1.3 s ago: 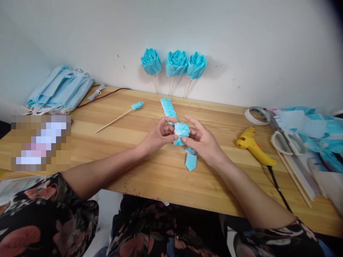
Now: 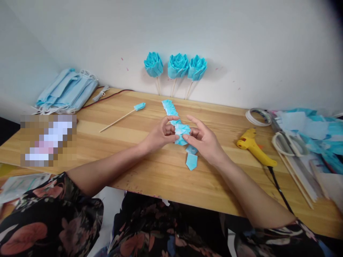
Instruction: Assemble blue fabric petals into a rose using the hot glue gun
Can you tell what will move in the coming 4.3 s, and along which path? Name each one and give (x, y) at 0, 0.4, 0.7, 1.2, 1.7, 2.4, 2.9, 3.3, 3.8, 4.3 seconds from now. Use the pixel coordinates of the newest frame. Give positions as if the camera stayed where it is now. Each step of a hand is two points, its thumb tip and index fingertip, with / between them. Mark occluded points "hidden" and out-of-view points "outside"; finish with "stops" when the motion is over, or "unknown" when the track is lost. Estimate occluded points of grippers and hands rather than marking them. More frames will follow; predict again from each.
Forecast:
blue fabric petal strip: (177, 126) (177, 126) (180, 124) (178, 124) (177, 122) (176, 123) (182, 125) (181, 126) (181, 120) (181, 119)
left hand: (182, 138)/(179, 120) (182, 138)/(177, 120) (181, 131)/(176, 115) (181, 134)/(177, 138) (180, 130)/(177, 133) (180, 135)/(178, 135) (175, 125)/(184, 133) (181, 112)/(183, 107) (170, 107)/(171, 107) (180, 129)/(173, 135)
right hand: (183, 136)/(185, 116) (181, 138)/(185, 115) (187, 134)/(192, 113) (185, 136)/(186, 114) (260, 142)/(256, 131) (178, 135)/(182, 115) (192, 131)/(195, 110) (184, 139)/(185, 116) (186, 133)/(188, 114) (185, 132)/(187, 115)

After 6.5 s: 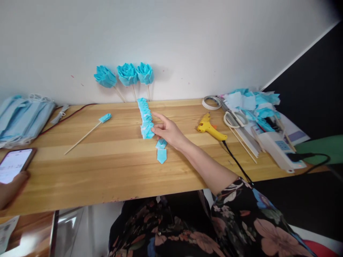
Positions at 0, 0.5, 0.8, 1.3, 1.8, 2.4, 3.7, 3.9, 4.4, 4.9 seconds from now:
blue fabric petal strip: (146, 119) (146, 119) (146, 119) (145, 119) (146, 119) (146, 120) (146, 126) (147, 126) (148, 127) (146, 129)
right hand: (151, 130)/(150, 113) (151, 129)/(151, 113) (151, 129)/(151, 113) (151, 129)/(151, 113) (150, 130)/(151, 113) (151, 130)/(153, 112) (148, 129)/(149, 116) (149, 126)/(151, 115) (149, 128)/(152, 111) (152, 121)/(154, 113)

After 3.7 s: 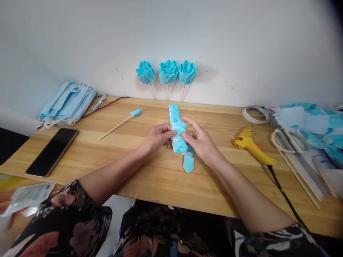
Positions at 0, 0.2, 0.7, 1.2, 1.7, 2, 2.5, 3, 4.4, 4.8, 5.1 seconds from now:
blue fabric petal strip: (177, 128) (179, 129) (180, 131) (178, 133) (178, 136) (180, 140) (175, 142) (170, 137) (174, 154) (175, 154) (179, 151)
left hand: (181, 131)/(175, 135) (181, 132)/(176, 136) (178, 126)/(178, 138) (181, 131)/(177, 137) (179, 128)/(177, 134) (181, 133)/(181, 131) (172, 120)/(177, 125) (168, 119)/(171, 119) (182, 136)/(174, 139) (182, 135)/(174, 139) (179, 129)/(173, 135)
right hand: (180, 133)/(182, 118) (181, 130)/(183, 118) (183, 132)/(187, 114) (187, 125)/(187, 116) (180, 133)/(183, 119) (186, 126)/(187, 115) (177, 137)/(183, 115) (183, 154)/(181, 151) (180, 129)/(186, 136) (187, 124)/(188, 136) (182, 127)/(186, 135)

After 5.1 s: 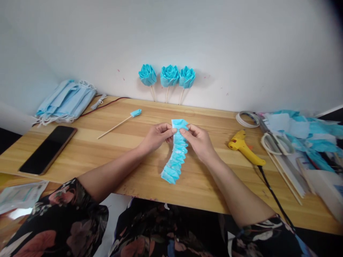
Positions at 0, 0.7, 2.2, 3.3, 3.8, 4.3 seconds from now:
blue fabric petal strip: (178, 151) (179, 146) (178, 142) (181, 141) (180, 136) (177, 134)
left hand: (179, 129)/(173, 135) (177, 129)/(172, 135) (176, 127)/(170, 133) (178, 131)/(172, 136) (173, 121)/(174, 130) (176, 127)/(170, 131)

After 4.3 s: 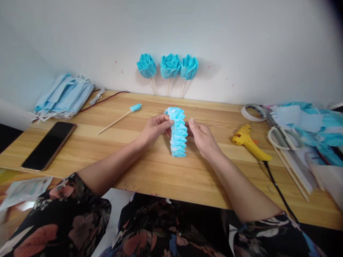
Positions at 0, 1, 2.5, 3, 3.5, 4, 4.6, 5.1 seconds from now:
blue fabric petal strip: (178, 129) (178, 124) (180, 122) (177, 119) (176, 118) (173, 116) stops
left hand: (177, 121)/(171, 126) (176, 119)/(173, 125) (178, 124)/(177, 119) (178, 126)/(175, 116) (180, 128)/(178, 115) (175, 122)/(174, 112) (174, 122)/(172, 113) (177, 124)/(175, 112)
right hand: (186, 120)/(185, 134) (180, 124)/(184, 133) (179, 126)/(179, 131) (187, 118)/(181, 133) (180, 127)/(181, 133) (177, 129)/(182, 135) (218, 134)/(217, 133) (252, 140)/(252, 127)

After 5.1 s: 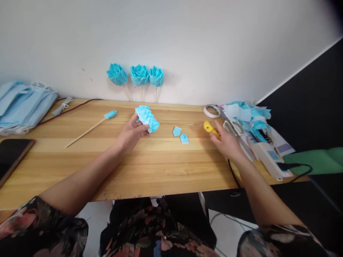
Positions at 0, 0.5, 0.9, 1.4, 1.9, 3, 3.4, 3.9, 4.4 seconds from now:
yellow hot glue gun: (212, 130) (185, 117) (175, 127) stops
right hand: (212, 131)/(212, 122) (187, 126)/(183, 133) (178, 135)/(175, 138) stops

